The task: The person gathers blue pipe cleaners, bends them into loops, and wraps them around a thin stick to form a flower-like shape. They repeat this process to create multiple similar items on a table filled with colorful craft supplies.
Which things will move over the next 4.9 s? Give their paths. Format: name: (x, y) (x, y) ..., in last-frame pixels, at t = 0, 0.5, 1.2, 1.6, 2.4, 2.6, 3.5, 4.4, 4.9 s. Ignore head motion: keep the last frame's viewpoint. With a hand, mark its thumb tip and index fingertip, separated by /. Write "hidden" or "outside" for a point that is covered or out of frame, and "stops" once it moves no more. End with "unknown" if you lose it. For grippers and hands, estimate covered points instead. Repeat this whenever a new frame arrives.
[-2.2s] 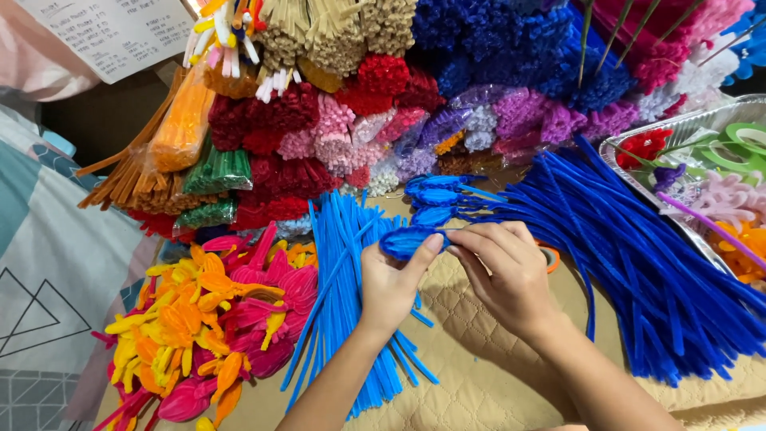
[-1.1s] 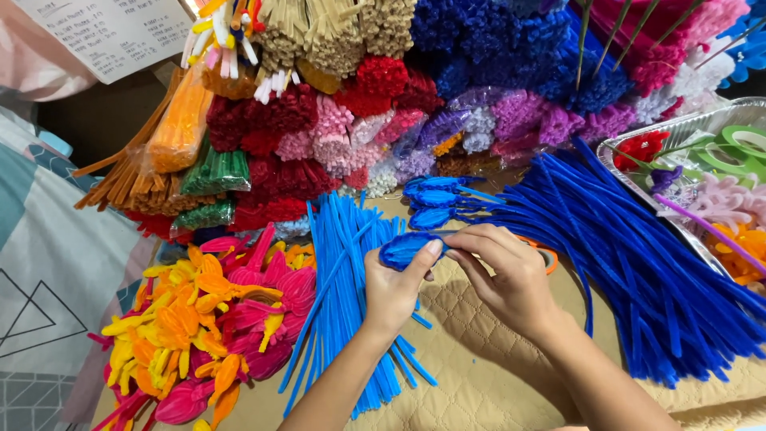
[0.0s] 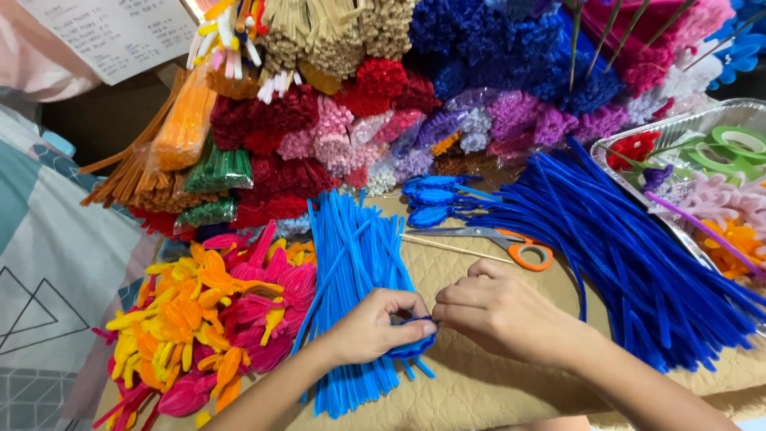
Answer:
dark blue pipe cleaner petal: (413, 345) (417, 366) (423, 314) (424, 306) (425, 317) (425, 319) (434, 216) (426, 186) (426, 186)
left hand: (435, 327)/(425, 333) (432, 355)/(421, 366) (419, 330)/(412, 324) (415, 305)/(405, 314) (427, 315)/(424, 319) (424, 303)/(409, 305) (436, 227)/(428, 217) (387, 213)/(375, 196) (374, 209)/(369, 195)
right hand: (443, 316)/(435, 318) (462, 307)/(458, 308) (413, 292)/(417, 296) (432, 306)/(428, 295) (433, 302)/(442, 308) (428, 299)/(425, 298) (444, 242)/(438, 243) (464, 166)/(467, 152) (389, 259)/(403, 262)

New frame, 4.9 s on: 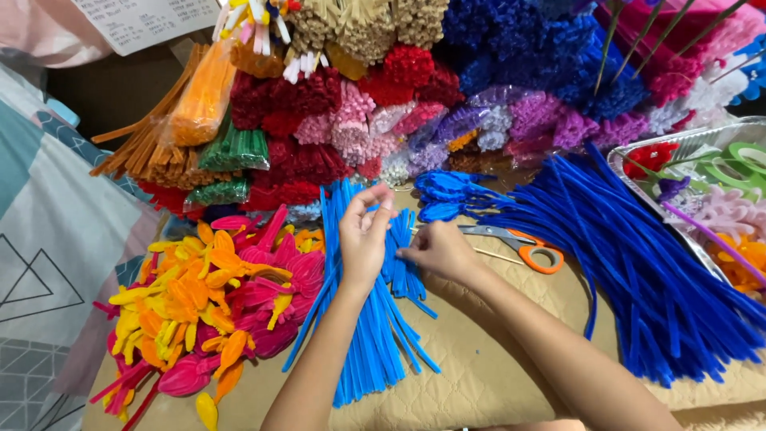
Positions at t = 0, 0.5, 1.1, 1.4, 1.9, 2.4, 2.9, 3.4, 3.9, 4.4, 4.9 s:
short light blue pipe cleaner: hidden (444, 223) (416, 221) (405, 207) (453, 247) (415, 218) (412, 212) (400, 209) hidden hidden hidden
short light blue pipe cleaner: hidden hidden hidden hidden hidden hidden hidden hidden hidden (427, 240) (407, 227)
left hand: (390, 202)/(385, 188) (418, 215)/(418, 206) (385, 201)/(386, 195) (364, 193)/(365, 186) (438, 226)/(436, 219) (397, 207)/(397, 202) (393, 204)/(393, 202) (373, 201)/(374, 197) (378, 203)/(385, 194) (402, 202)/(400, 197) (363, 194)/(358, 190)
right hand: (399, 253)/(412, 257) (462, 240)/(465, 241) (448, 248)/(449, 247) (461, 221)/(452, 216) (447, 218)/(450, 192) (421, 235)/(424, 208) (428, 226)/(431, 207) (414, 243)/(421, 244) (417, 249)/(429, 257) (435, 250)/(428, 248) (442, 251)/(430, 247)

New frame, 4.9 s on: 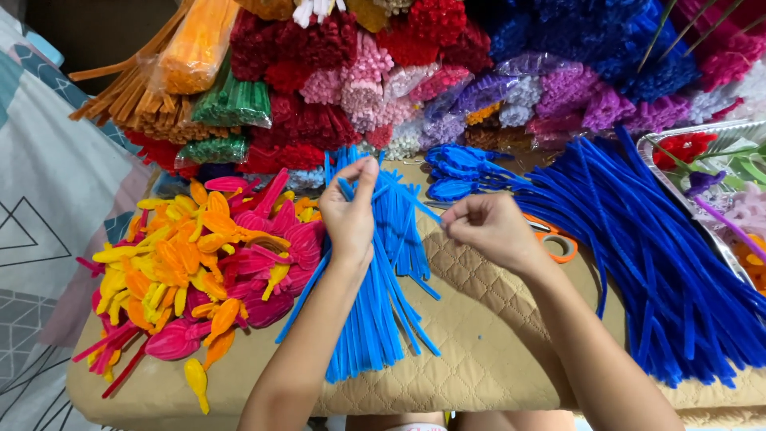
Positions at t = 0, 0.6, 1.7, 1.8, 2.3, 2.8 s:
short light blue pipe cleaner: hidden hidden (412, 188) (415, 192) (365, 173) hidden
short light blue pipe cleaner: (418, 204) (453, 235) (420, 188) (421, 193) (379, 185) hidden
left hand: (373, 163)/(367, 159) (448, 199)/(444, 192) (397, 174)/(397, 174) (406, 173)/(410, 166) (378, 163)/(390, 154) (435, 186)/(426, 172)
right hand: (454, 233)/(441, 227) (467, 201)/(482, 139) (439, 208)/(438, 202) (433, 210)/(434, 205) (411, 234)/(406, 235) (430, 226)/(425, 216)

